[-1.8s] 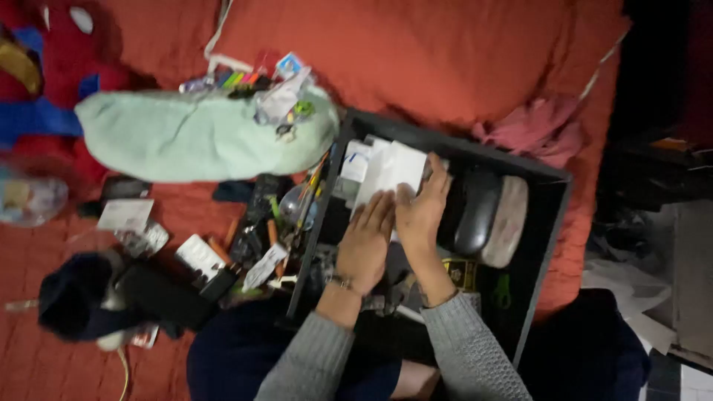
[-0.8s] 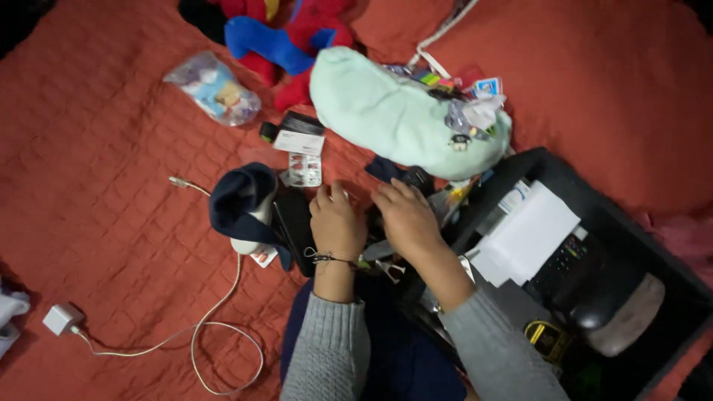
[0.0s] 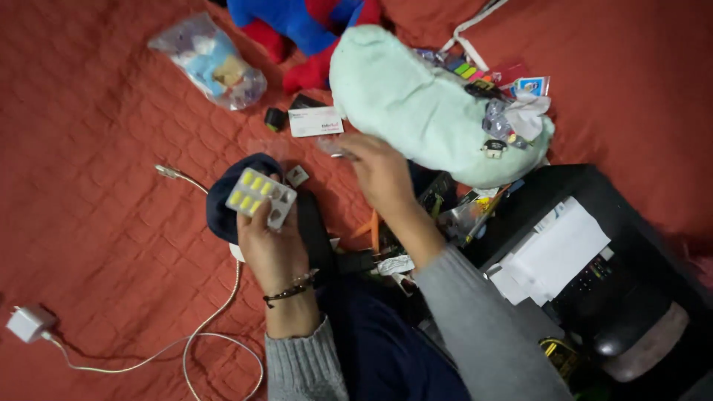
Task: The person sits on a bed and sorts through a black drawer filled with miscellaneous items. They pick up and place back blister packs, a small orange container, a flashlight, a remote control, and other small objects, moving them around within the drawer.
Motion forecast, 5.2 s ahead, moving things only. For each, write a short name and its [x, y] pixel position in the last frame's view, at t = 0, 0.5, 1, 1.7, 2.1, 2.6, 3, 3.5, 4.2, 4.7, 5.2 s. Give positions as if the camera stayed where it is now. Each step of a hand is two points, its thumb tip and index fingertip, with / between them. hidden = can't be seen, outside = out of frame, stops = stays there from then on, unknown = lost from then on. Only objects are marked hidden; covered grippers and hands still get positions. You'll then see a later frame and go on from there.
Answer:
blister pack of yellow pills: [261, 197] [334, 197] [587, 348] [430, 234] [365, 188] [369, 188] [472, 244] [461, 313] stops
silver blister pack of dark red pills: [333, 147] [389, 200] [696, 363] hidden hidden hidden hidden hidden hidden hidden hidden
narrow blister strip of pink pills: hidden hidden hidden hidden hidden [419, 254] [553, 256] [490, 312] [482, 330] [477, 343] [477, 343]
white ointment tube: [394, 265] [394, 265] [394, 265] [380, 220] [370, 191] [364, 199] [360, 204] stops
white clip: [403, 284] [403, 284] [403, 284] [403, 284] [403, 284] [403, 284] [403, 284] [403, 284] hidden hidden [583, 375]
left hand: [263, 200]/[247, 188] [375, 208]/[345, 182] [610, 374]/[614, 357] [424, 230]/[404, 197] [386, 195]/[365, 168] [403, 181]/[386, 171] [479, 248]/[479, 242] [407, 202]/[412, 192] [395, 201]/[404, 188] [430, 235]/[434, 226] [424, 247]/[429, 232]
right hand: [355, 158]/[335, 145] [407, 222]/[422, 172] [695, 392]/[707, 383] [432, 252]/[428, 249] [434, 261]/[429, 248] [436, 263]/[439, 262] [504, 268]/[518, 251] [469, 314]/[487, 291] [395, 269]/[400, 252] [411, 286]/[408, 286] [589, 386]/[601, 371]

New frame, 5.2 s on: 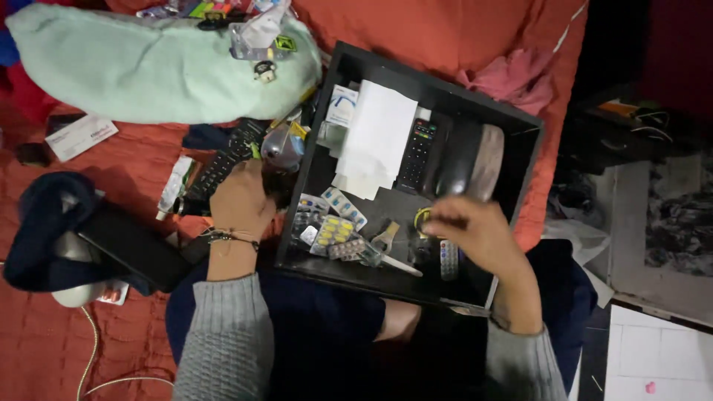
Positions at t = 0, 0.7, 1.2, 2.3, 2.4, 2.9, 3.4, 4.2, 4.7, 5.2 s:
white clip: [427, 226] [417, 250] [412, 264] stops
bunch of metal keys: hidden [294, 213] [381, 201] [353, 202] stops
round clear and blue container: [284, 146] [284, 146] [285, 149] [398, 201] [398, 201] hidden hidden [401, 201] stops
silver and yellow pen-like tool: [294, 113] [294, 113] [294, 113] [294, 113] [294, 113] [294, 113] [289, 119] [275, 135] [383, 150] [485, 203]
small yellow box: hidden hidden [293, 130] [293, 130] [293, 130] [293, 130] [297, 125] [304, 114] [394, 190] [473, 220]
small blue stick: hidden hidden hidden hidden hidden hidden hidden [223, 121] [328, 140] [355, 187]
left hand: [261, 196]/[260, 179] [269, 187]/[269, 185] [280, 158]/[266, 137] [208, 147]/[205, 138] [235, 154]/[229, 140] [245, 153]/[249, 147] [241, 139]/[231, 133] [201, 104]/[220, 107] [328, 163]/[340, 147] [361, 200]/[355, 185]
right hand: [424, 232]/[430, 215] [348, 256]/[370, 189] [362, 212]/[367, 188] [398, 221]/[401, 186] [393, 221]/[400, 184] [285, 139]/[273, 133] [299, 124]/[307, 122] [285, 137]/[285, 119] [368, 177]/[363, 155] [435, 216]/[450, 205]

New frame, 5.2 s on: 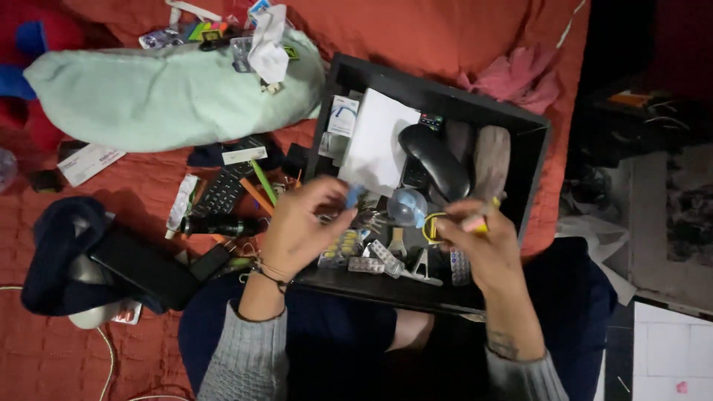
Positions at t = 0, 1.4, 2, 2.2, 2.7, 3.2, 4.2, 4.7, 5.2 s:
white ointment tube: [182, 204] [182, 204] [182, 204] [182, 204] [182, 204] [182, 204] [182, 192] [194, 182] [456, 241]
long black remote control: [226, 186] [226, 186] [226, 186] [226, 186] [217, 191] [228, 183] [126, 186] stops
silver and yellow pen-like tool: [488, 207] [511, 243] [482, 244] [477, 257] hidden hidden hidden hidden hidden
small yellow box: [477, 225] [486, 264] [468, 237] [468, 237] [468, 237] hidden hidden hidden hidden
small blue stick: [353, 197] [450, 249] hidden hidden hidden hidden hidden hidden hidden
green and orange pens: [261, 188] [261, 188] [261, 188] [261, 188] [261, 188] [261, 188] [245, 188] [424, 198] [458, 237]
small flat white box: [244, 156] [244, 156] [244, 156] [244, 156] [244, 156] [239, 153] [251, 185] [447, 187] [482, 255]
left hand: [359, 211]/[353, 195] [462, 264]/[448, 244] [478, 281]/[466, 260] [473, 280]/[468, 253] [222, 204]/[199, 183] [223, 199]/[201, 189] [194, 214]/[167, 199] [197, 204]/[180, 191] [475, 266]/[448, 238]
right hand: [438, 222]/[453, 209] [490, 252]/[481, 235] [486, 268]/[489, 237] [477, 269]/[481, 247] [322, 210]/[315, 206] [250, 151]/[238, 138] [245, 200]/[247, 183] [414, 206]/[427, 187] [483, 256]/[483, 243]

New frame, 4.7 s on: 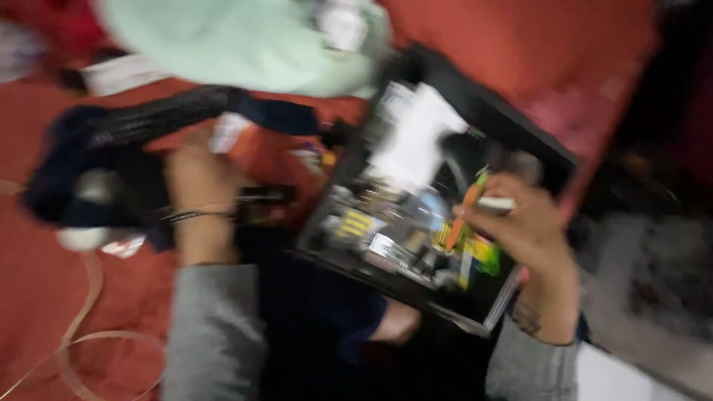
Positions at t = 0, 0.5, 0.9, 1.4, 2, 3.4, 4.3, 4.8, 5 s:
white ointment tube: [227, 133] [477, 257] [473, 257] hidden hidden hidden hidden [475, 249] [475, 249]
black flashlight: [263, 196] [263, 196] [263, 196] [263, 196] [226, 174] [230, 128] stops
green and orange pens: [467, 208] [507, 255] [540, 293] stops
small flat white box: [496, 204] [490, 274] [510, 279] [490, 284] hidden hidden hidden hidden hidden
small orange tube: hidden [241, 186] [241, 186] hidden hidden [466, 261] [472, 273] hidden hidden
left hand: [229, 156]/[215, 138] [493, 284]/[471, 252] [479, 265]/[476, 247] [238, 199]/[253, 177] [175, 170]/[169, 169] [473, 286]/[454, 259] [487, 286]/[477, 265] [417, 270]/[425, 243] [438, 289]/[447, 269]
right hand: [457, 214]/[472, 198] [492, 276]/[494, 264] [511, 283]/[517, 265] [465, 268]/[468, 251] [284, 195]/[292, 181] [545, 287]/[511, 257] [488, 284]/[491, 253] [462, 269]/[453, 252] [447, 285]/[448, 266]

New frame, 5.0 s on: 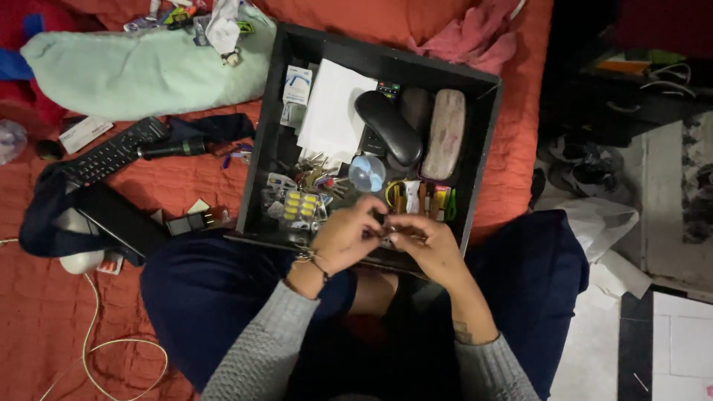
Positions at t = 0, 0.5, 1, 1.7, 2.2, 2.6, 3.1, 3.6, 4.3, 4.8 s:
black drawer: [368, 150] [368, 150] [368, 150] [368, 150] [368, 150] [368, 150] [368, 150] [374, 134] [393, 114] [377, 121]
small purple keychain bundle: [237, 156] [237, 156] [237, 156] [242, 157] [246, 158] [214, 161] [195, 162] stops
left hand: [384, 242]/[388, 220] [241, 212]/[249, 195] [197, 206]/[201, 192] [247, 153]/[250, 152] [212, 175]/[219, 171] [192, 180]/[177, 170] [192, 194]/[190, 189] [249, 190]/[250, 187] [319, 169]/[326, 149] [321, 118]/[325, 96]
right hand: [391, 235]/[389, 217] [340, 214]/[337, 211] [240, 154]/[255, 123] [256, 166]/[273, 151] [272, 171]/[281, 161] [259, 146]/[247, 145] [264, 179]/[279, 163] [248, 153]/[275, 155] [259, 145]/[269, 152] [251, 149]/[278, 146]

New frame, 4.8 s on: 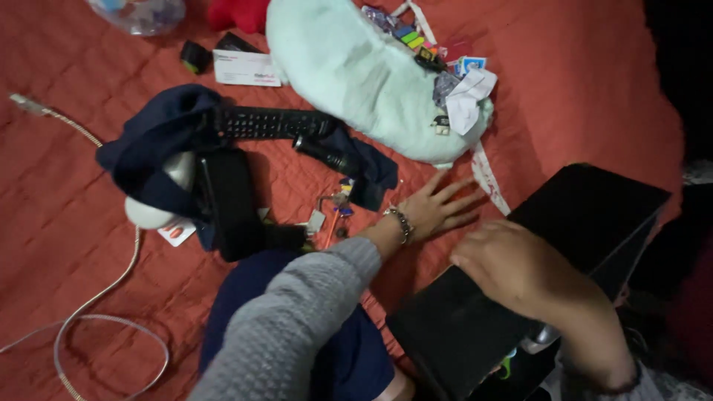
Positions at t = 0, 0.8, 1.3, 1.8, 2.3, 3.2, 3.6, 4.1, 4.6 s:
black drawer: [535, 290] [494, 287] [483, 283] stops
small orange container: hidden hidden [295, 185] [274, 197] [452, 335] [478, 340] [429, 245] [427, 235] [427, 235]
left hand: [456, 221]/[480, 213] [380, 222]/[384, 197] [310, 207]/[308, 165] [301, 202]/[275, 161] [447, 360]/[478, 315] [474, 365]/[489, 326] [417, 244]/[449, 230] [425, 319]/[428, 311] [411, 322]/[403, 314]
right hand: [449, 259]/[465, 267] [403, 231]/[417, 236] [380, 217]/[379, 202] [338, 216]/[339, 205] [531, 360]/[541, 355] [523, 376]/[524, 372] [516, 378]/[521, 373] [500, 369]/[508, 366] [462, 370]/[454, 349]

